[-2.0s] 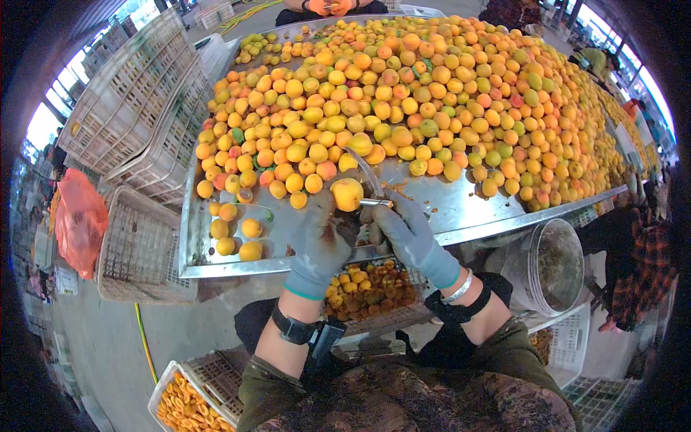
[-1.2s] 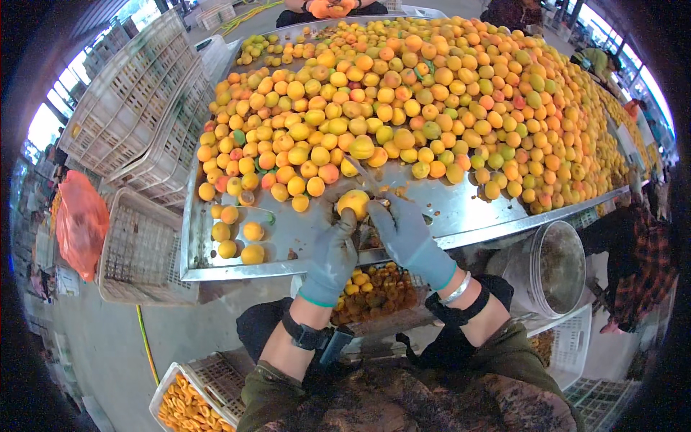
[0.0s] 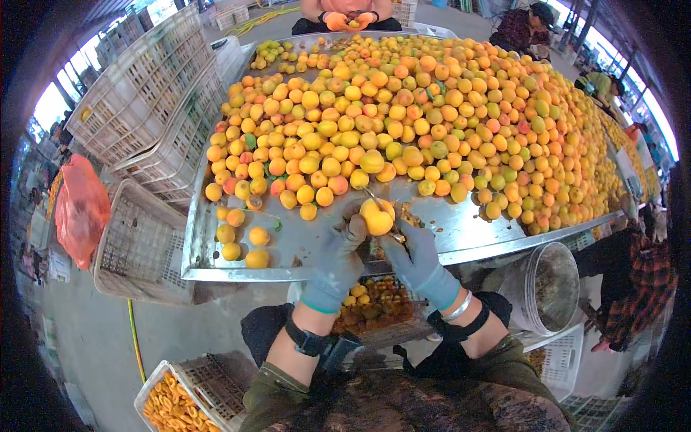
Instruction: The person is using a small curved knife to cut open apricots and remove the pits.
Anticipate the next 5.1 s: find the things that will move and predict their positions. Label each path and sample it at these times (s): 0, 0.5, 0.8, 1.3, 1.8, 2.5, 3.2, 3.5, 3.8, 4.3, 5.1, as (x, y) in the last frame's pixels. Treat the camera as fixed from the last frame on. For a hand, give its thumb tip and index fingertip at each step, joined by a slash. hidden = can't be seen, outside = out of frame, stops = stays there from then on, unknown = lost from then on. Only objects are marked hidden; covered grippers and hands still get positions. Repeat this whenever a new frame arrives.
small curved knife: (389, 219) (387, 229) (392, 236) (389, 239) (394, 240) (430, 183) (408, 211) (447, 177) (424, 185) (400, 198) (469, 158)
large yellow apricot: (377, 216) (363, 215) (368, 224) (367, 227) (373, 223) (394, 229) (387, 231) (428, 225) (401, 242) (380, 241) (400, 236)
left hand: (366, 223)/(375, 203) (360, 220)/(365, 202) (370, 237)/(373, 209) (380, 234)/(382, 215) (390, 242)/(386, 211) (406, 239)/(394, 216) (383, 230)/(381, 214) (401, 235)/(402, 233) (409, 245)/(398, 230) (375, 227)/(370, 213) (389, 233)/(381, 216)
right hand: (383, 240)/(384, 228) (384, 250)/(387, 237) (389, 253)/(392, 240) (382, 258)/(377, 249) (389, 257)/(386, 257) (418, 200)/(408, 212) (396, 212)/(405, 206) (420, 209)/(419, 205) (408, 202)/(405, 206) (387, 222)/(386, 215) (437, 168)/(432, 175)

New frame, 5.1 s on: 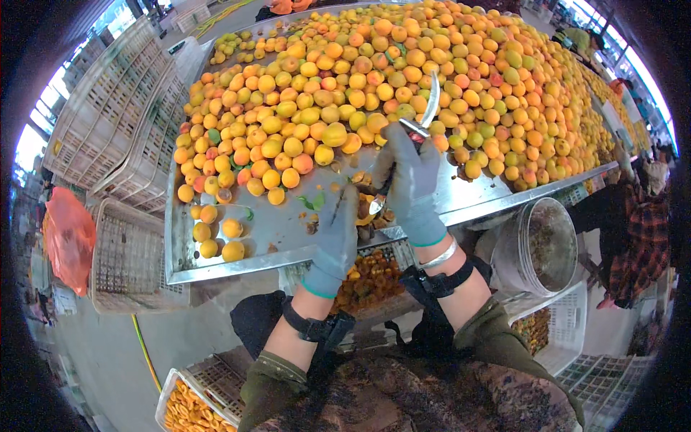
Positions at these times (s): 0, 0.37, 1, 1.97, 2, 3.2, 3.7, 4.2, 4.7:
small curved knife: (429, 114) (408, 120) (377, 118) (408, 120) (408, 120) (343, 171) (352, 179) (351, 195) (357, 208)
large yellow apricot: (370, 208) (365, 210) (357, 212) (362, 251) (362, 251) hidden hidden hidden hidden
small yellow apricot: (276, 195) (276, 195) (276, 195) (276, 195) (277, 196) (328, 198) (329, 193) (324, 186) (322, 205)
left hand: (356, 207)/(347, 190) (355, 197)/(356, 191) (351, 198)/(355, 192) (322, 213)/(317, 205) (308, 206)/(301, 199) (332, 211)/(329, 181) (335, 204)/(327, 182) (336, 194)/(333, 179) (328, 219)/(328, 188)
right hand: (393, 130)/(391, 139) (375, 136)/(377, 136) (345, 144)/(342, 149) (385, 138)/(382, 148) (382, 140)/(380, 147) (345, 194)/(349, 203) (357, 188)/(365, 179) (346, 213)/(351, 199) (353, 228)/(356, 219)

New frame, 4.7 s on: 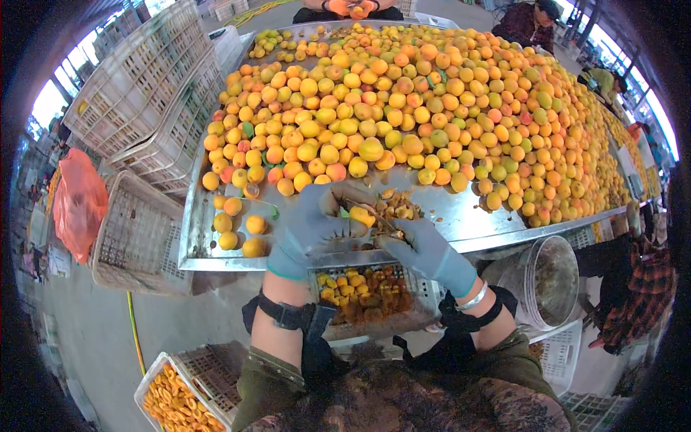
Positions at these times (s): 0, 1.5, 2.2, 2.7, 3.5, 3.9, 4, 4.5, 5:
small curved knife: (388, 224) (398, 230) (405, 234) (407, 231) (396, 192) (401, 191) (422, 162) (421, 175) (413, 173)
small yellow apricot: (363, 216) (369, 209) (372, 225) (380, 218) (385, 217) (387, 217) (400, 214) (411, 224) (395, 217)
left hand: (363, 229)/(365, 200) (384, 225)/(384, 208) (389, 241)/(387, 220) (392, 235)/(390, 210) (384, 214)/(379, 199) (396, 217)/(395, 200) (391, 221)/(391, 203) (409, 225)/(400, 216) (386, 206)/(386, 197)
right hand: (382, 242)/(385, 234) (385, 246)/(383, 240) (394, 257)/(397, 259) (404, 240)/(410, 256) (386, 196)/(399, 184) (391, 190)/(394, 194) (402, 189)/(398, 188) (407, 190)/(401, 193) (396, 195)/(395, 183)

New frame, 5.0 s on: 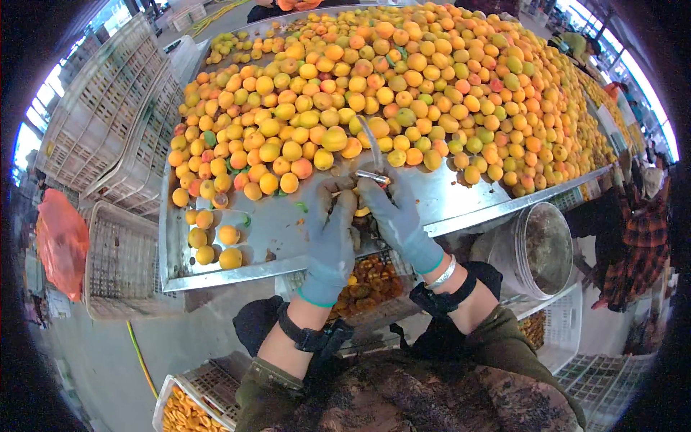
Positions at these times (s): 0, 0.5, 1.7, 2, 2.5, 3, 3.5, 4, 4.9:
small curved knife: (378, 159) (384, 160) (377, 178) (376, 172) (386, 196) (379, 202) (368, 168) (362, 174) (356, 197)
small yellow apricot: (362, 211) (362, 207) (368, 214) (361, 210) (362, 215) (363, 227) hidden hidden hidden
orange apricot: (288, 183) (288, 183) (288, 183) (288, 183) (294, 182) (299, 181) (346, 187) (343, 197) (322, 189)
left hand: (352, 199)/(351, 189) (363, 209)/(358, 188) (353, 193)/(351, 193) (354, 196)/(349, 191) (301, 189)/(291, 173) (305, 185)/(294, 171) (349, 198)/(341, 174) (326, 189)/(343, 188) (319, 190)/(328, 177)
right hand: (362, 185)/(361, 172) (366, 187)/(363, 180) (372, 194)/(377, 188) (368, 195)/(366, 190) (371, 206)/(383, 189) (368, 223)/(377, 208) (369, 194)/(364, 189) (367, 203)/(366, 192) (352, 216)/(364, 211)

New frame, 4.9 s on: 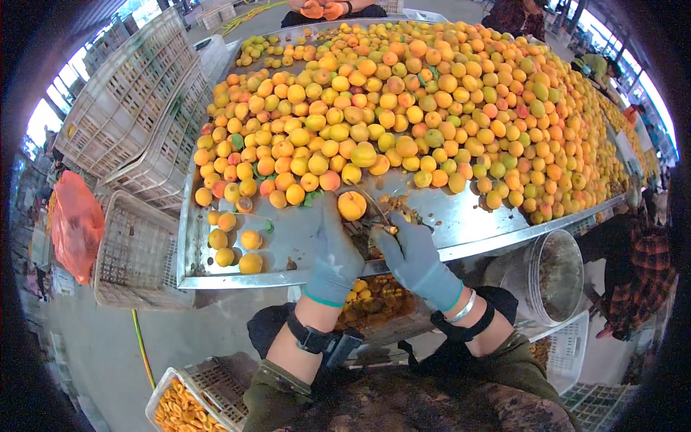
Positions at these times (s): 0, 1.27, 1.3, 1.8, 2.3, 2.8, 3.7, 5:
small curved knife: (382, 215) (395, 225) (395, 224) (391, 229) (394, 232) (404, 247) (406, 209) (400, 190)
orange apricot: (351, 205) (368, 209) (366, 208) (361, 216) (368, 218) (367, 249) (392, 234) (382, 224)
left hand: (348, 206)/(357, 193) (373, 225)/(373, 194) (371, 225)/(372, 193) (370, 230)/(371, 204) (384, 238)/(375, 208) (381, 258)/(381, 243) (386, 230)/(384, 218) (396, 225)/(383, 215)
right hand: (378, 234)/(389, 229) (380, 245)/(382, 225) (381, 245)/(382, 225) (383, 251)/(380, 241) (389, 247)/(385, 252) (398, 258)/(403, 262) (400, 209)/(408, 205) (399, 208)/(389, 204)

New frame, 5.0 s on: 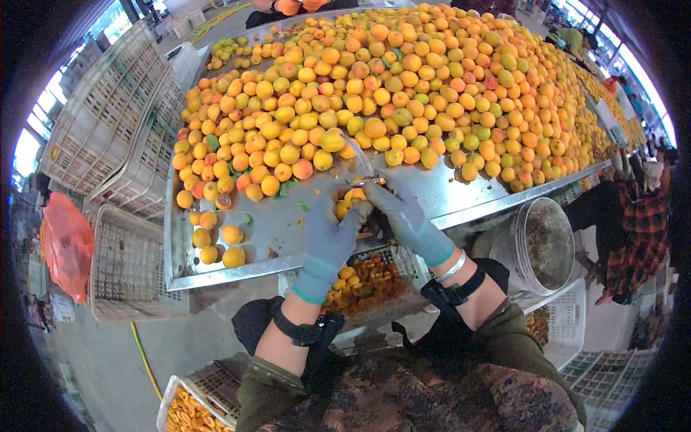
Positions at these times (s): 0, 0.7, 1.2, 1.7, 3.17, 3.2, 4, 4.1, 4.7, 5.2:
small curved knife: (367, 167) (362, 173) (363, 184) (381, 158) (371, 185) (372, 183) (382, 167) (383, 163) (377, 165) (355, 171)
orange apricot: (351, 202) (363, 212) (346, 221) (362, 204) (333, 214) (336, 212) (344, 213) (340, 213) hidden hidden
yellow-orange apricot: (232, 234) (232, 234) (232, 234) (232, 234) (232, 234) (232, 234) (232, 234) (232, 234) (270, 218) (326, 195)
left hand: (365, 202)/(353, 194) (370, 215)/(357, 209) (332, 196)/(347, 200) (349, 192)/(353, 190) (331, 201)/(332, 191) (334, 202)/(334, 189) (329, 194)/(354, 198) (324, 195)/(350, 198) (247, 228)/(230, 219) (331, 205)/(325, 176)
right hand: (367, 185)/(358, 183) (371, 182)/(360, 199) (353, 216)/(358, 192) (365, 188)/(359, 184) (366, 216)/(363, 206) (366, 213)/(363, 200) (365, 193)/(374, 181) (366, 188)/(375, 178) (369, 186)/(376, 179) (358, 197)/(353, 196)

